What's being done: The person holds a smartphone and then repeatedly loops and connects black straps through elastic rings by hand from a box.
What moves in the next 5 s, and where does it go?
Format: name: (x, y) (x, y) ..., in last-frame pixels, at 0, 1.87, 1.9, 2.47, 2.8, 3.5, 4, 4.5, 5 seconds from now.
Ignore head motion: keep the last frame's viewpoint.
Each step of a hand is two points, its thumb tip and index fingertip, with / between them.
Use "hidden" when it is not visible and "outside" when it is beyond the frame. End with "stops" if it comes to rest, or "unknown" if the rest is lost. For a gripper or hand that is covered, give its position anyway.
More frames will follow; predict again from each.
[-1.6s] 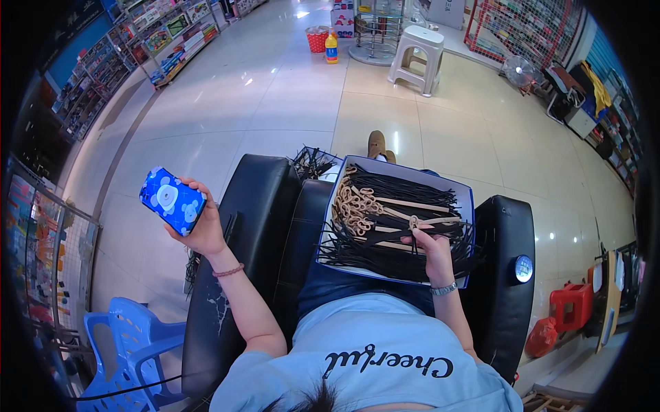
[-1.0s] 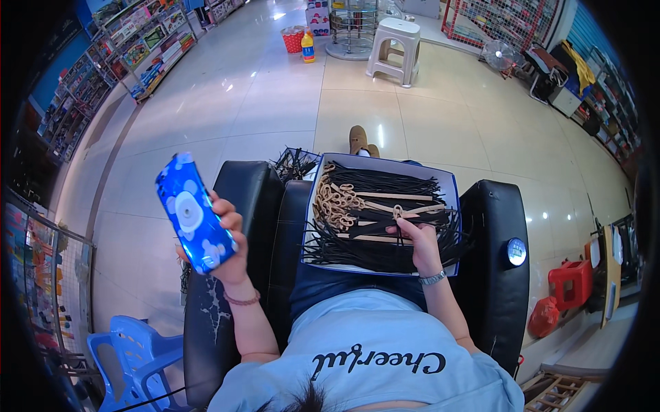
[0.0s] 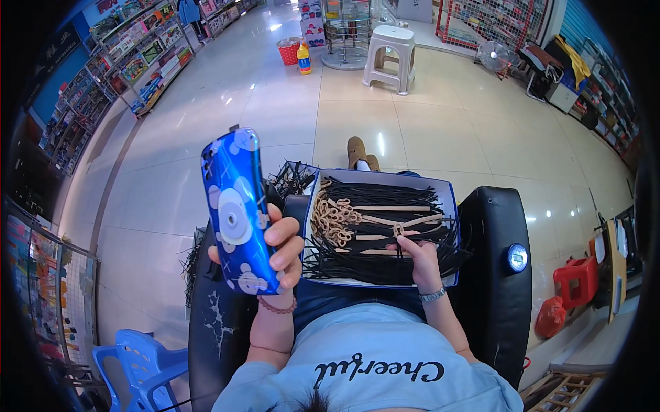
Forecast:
smartphone in blue bear-patterned case: (239, 212) hidden hidden (139, 266) (141, 265) (200, 233) (283, 222) (292, 233) (293, 240)
black strap bundle with tan ring: (398, 234) (399, 239) (399, 240) (418, 238) (438, 236) (435, 242) (429, 242) (430, 236) (422, 232)
right hand: (401, 238)/(398, 235) (400, 243)/(399, 238) (400, 243)/(398, 238) (419, 242)/(413, 238) (442, 237)/(435, 236) (436, 244)/(432, 242) (430, 246)/(428, 242) (431, 239)/(429, 235) (424, 235)/(421, 229)

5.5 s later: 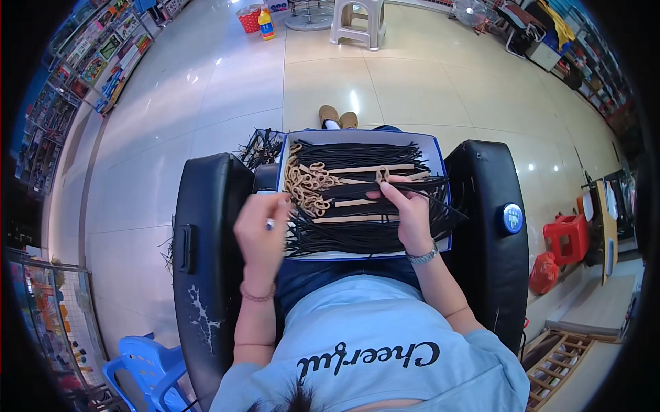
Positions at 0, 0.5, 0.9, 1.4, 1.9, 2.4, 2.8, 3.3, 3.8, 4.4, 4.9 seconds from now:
black strap bundle with tan ring: (383, 181) (394, 177) (401, 172) (393, 183) (398, 188) (390, 193) (392, 192) (390, 192) (392, 191) (433, 182) (396, 204)
left hand: (284, 207)/(283, 198) (385, 201)/(393, 195) (396, 234)/(403, 230) (395, 221)/(393, 230) (384, 203)/(379, 217) (382, 195)/(375, 207) (385, 195)/(378, 207) (385, 196)/(380, 206) (385, 200)/(383, 203) (368, 208)/(372, 203) (383, 209)/(388, 197)
right hand: (384, 186)/(381, 178) (396, 183)/(393, 177) (400, 176)/(397, 172) (392, 189)/(394, 178) (396, 192)/(397, 178) (393, 199)/(393, 185) (391, 198)/(392, 185) (393, 197)/(393, 185) (395, 196)/(395, 184) (429, 185)/(429, 174) (401, 205)/(394, 194)

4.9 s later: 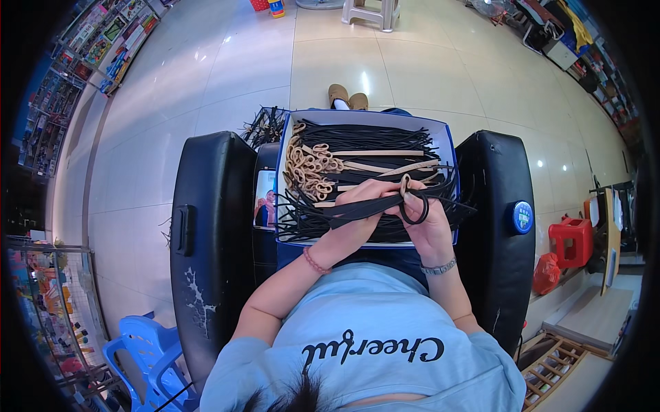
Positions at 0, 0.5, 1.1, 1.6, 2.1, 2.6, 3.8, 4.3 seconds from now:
black strap bundle with tan ring: (403, 193) (417, 178) (400, 173) (412, 173) (377, 208) (372, 207) (384, 191) (392, 193)
left hand: (390, 198)/(396, 185) (389, 210)/(389, 204) (395, 194)/(388, 190) (395, 198)/(397, 194) (354, 162)/(381, 179) (358, 168)/(373, 182) (351, 199)/(358, 174) (351, 192)/(368, 186)
right hand: (409, 194)/(402, 182) (415, 182)/(417, 167) (401, 179)/(405, 163) (411, 178)/(410, 163) (377, 212)/(375, 200) (376, 210)/(372, 197) (393, 198)/(384, 180) (405, 188)/(390, 182)

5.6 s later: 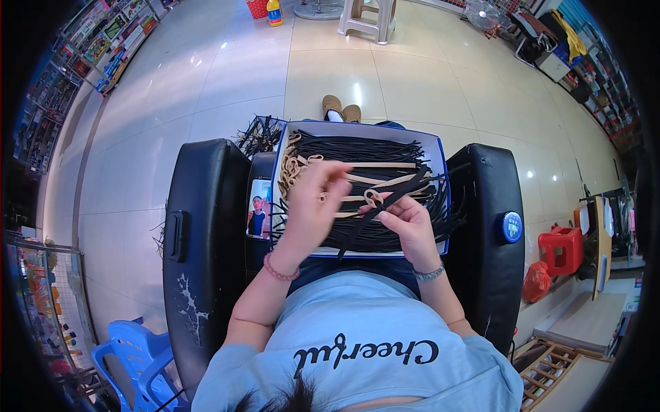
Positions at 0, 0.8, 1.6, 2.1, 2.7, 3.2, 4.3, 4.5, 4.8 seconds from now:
black strap bundle with tan ring: (379, 204) (380, 206) (384, 203) (387, 217) (380, 211) (226, 97) hidden hidden hidden
left hand: (331, 172)/(329, 162) (372, 195)/(371, 196) (362, 184)/(364, 182) (373, 217)/(370, 228) (371, 215)/(367, 211) (213, 88)/(209, 90) (249, 375)/(263, 372) (276, 302)/(274, 293) (281, 339)/(280, 331)
right hand: (381, 215)/(377, 195) (380, 218)/(388, 208) (388, 210)/(378, 201) (390, 217)/(382, 218) (379, 210)/(378, 187) (407, 208)/(404, 186) (383, 242)/(387, 236) stops

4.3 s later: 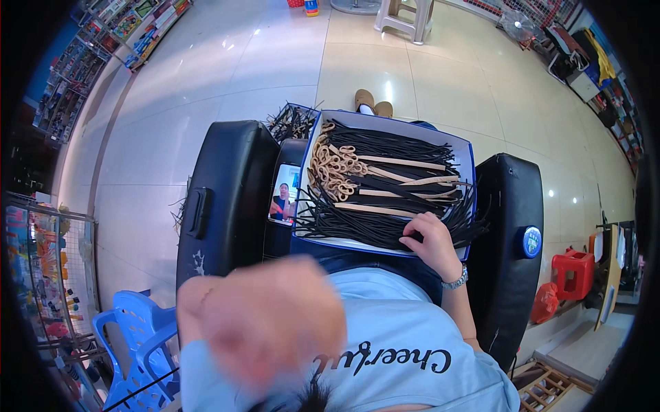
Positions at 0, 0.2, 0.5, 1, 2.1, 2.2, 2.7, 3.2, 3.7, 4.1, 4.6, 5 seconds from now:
left hand: (260, 369)/(275, 366) (289, 291)/(288, 281) (288, 329)/(289, 320) (279, 345)/(285, 348) (277, 337)/(292, 326) (276, 336)/(292, 324) (291, 342)/(293, 330) (299, 327)/(295, 318) (298, 331)/(295, 323) (297, 334)/(297, 324) (296, 339)/(300, 330) (277, 302)/(283, 309)

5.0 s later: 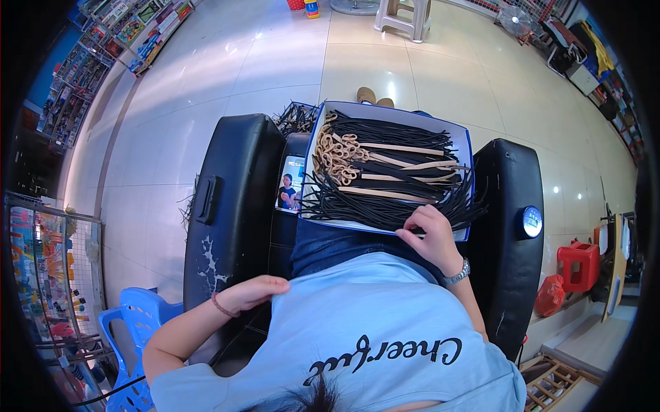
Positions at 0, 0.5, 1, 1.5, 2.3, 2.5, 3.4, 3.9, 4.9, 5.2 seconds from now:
thin black cord: hidden hidden (403, 205) (407, 161) (414, 126) (415, 132) (415, 137) (414, 141) (402, 142) (392, 144)
left hand: (286, 284)/(292, 292) (350, 207)/(354, 200) (394, 219)/(392, 214) (397, 166)/(393, 164) (410, 126)/(405, 129) (411, 126)/(406, 128) (412, 137)/(406, 136) (408, 138)/(405, 139) (409, 132)/(409, 132) (390, 106)/(389, 108)

